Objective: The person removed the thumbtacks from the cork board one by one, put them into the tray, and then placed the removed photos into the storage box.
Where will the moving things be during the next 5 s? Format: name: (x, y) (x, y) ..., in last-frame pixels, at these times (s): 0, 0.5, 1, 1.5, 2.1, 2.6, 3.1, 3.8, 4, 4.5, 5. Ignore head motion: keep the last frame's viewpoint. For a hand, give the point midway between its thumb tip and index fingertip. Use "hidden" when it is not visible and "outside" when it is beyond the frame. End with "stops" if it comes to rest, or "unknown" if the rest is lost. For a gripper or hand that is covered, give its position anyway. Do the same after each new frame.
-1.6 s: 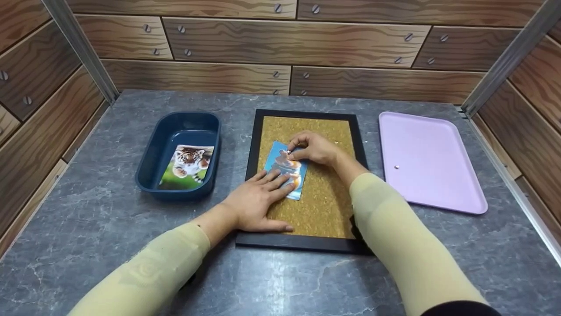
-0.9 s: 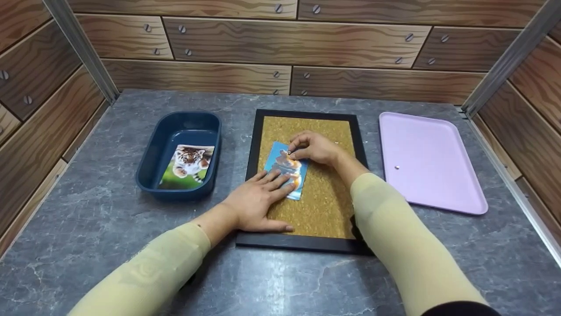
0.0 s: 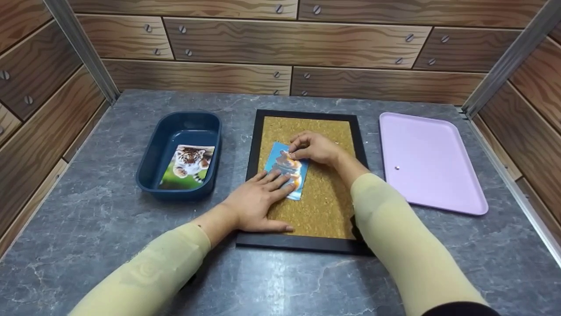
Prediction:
small silver thumbtack: (289, 153) (290, 152) (290, 152) (290, 152) (291, 151) (292, 148) (294, 146) (301, 141) (306, 139) (322, 133) (336, 130)
right hand: (298, 158) (299, 158) (299, 158) (300, 158) (300, 156) (301, 153) (302, 151) (310, 147) (315, 146) (329, 141) (343, 137)

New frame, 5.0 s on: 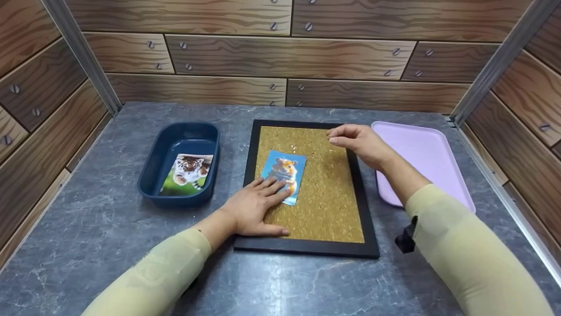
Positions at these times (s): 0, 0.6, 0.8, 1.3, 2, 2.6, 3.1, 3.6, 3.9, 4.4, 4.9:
small silver thumbtack: (329, 138) (345, 134) (351, 133) (365, 133) (378, 138) (388, 144) (395, 149) (400, 151) (402, 153) (404, 158) (403, 161)
right hand: (336, 144) (352, 141) (357, 140) (372, 140) (383, 144) (392, 149) (399, 156) (403, 158) (406, 160) (407, 163) (407, 166)

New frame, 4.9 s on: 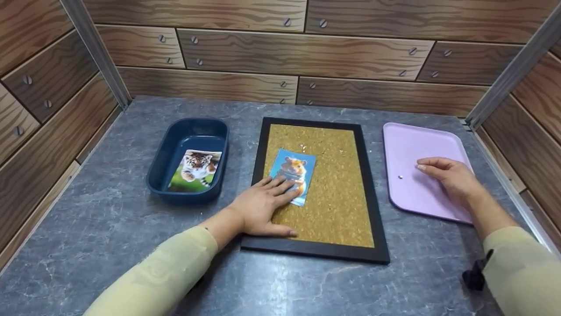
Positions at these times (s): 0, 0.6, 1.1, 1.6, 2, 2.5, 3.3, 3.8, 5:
small silver thumbtack: (416, 165) (414, 171) (411, 175) stops
right hand: (420, 170) (417, 174) (416, 177) (417, 177) (416, 173) (420, 168) (422, 150) (403, 140) (360, 136)

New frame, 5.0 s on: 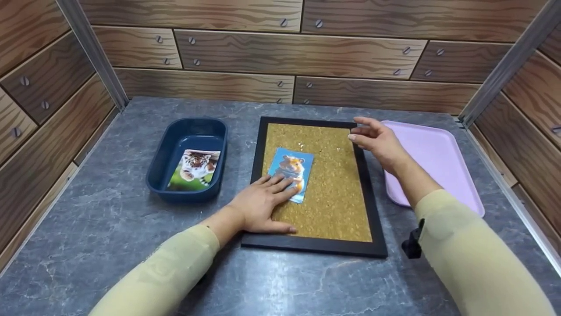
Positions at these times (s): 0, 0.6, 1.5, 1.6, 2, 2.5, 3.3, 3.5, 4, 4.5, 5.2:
right hand: (357, 133) (342, 139) (327, 148) (327, 149) (325, 155) (322, 158) (320, 160) stops

